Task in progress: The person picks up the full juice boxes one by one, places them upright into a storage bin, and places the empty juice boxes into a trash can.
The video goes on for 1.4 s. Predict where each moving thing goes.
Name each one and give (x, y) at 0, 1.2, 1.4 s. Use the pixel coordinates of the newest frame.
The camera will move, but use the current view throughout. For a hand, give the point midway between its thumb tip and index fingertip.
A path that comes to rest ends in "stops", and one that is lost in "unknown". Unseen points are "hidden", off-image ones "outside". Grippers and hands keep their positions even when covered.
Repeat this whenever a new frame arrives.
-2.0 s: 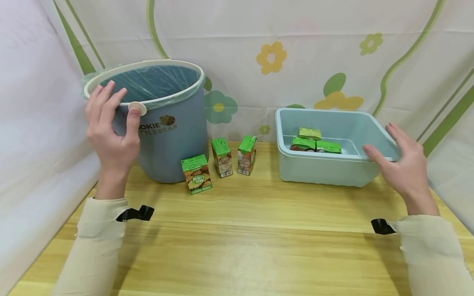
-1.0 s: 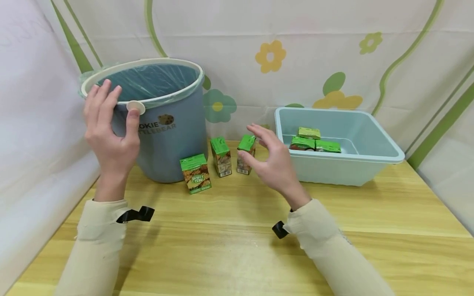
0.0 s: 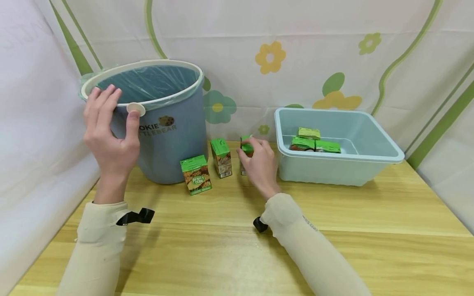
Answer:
red and green juice box with straw: (247, 154) (234, 95) (229, 80)
right hand: (239, 146) (246, 88) (244, 74)

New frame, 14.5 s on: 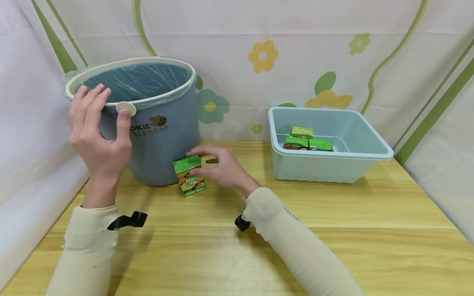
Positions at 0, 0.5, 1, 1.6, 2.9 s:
green and yellow pineapple juice box: (190, 176) (190, 177) (198, 164) (207, 138) (171, 62)
right hand: (186, 164) (188, 170) (197, 154) (213, 123) (199, 52)

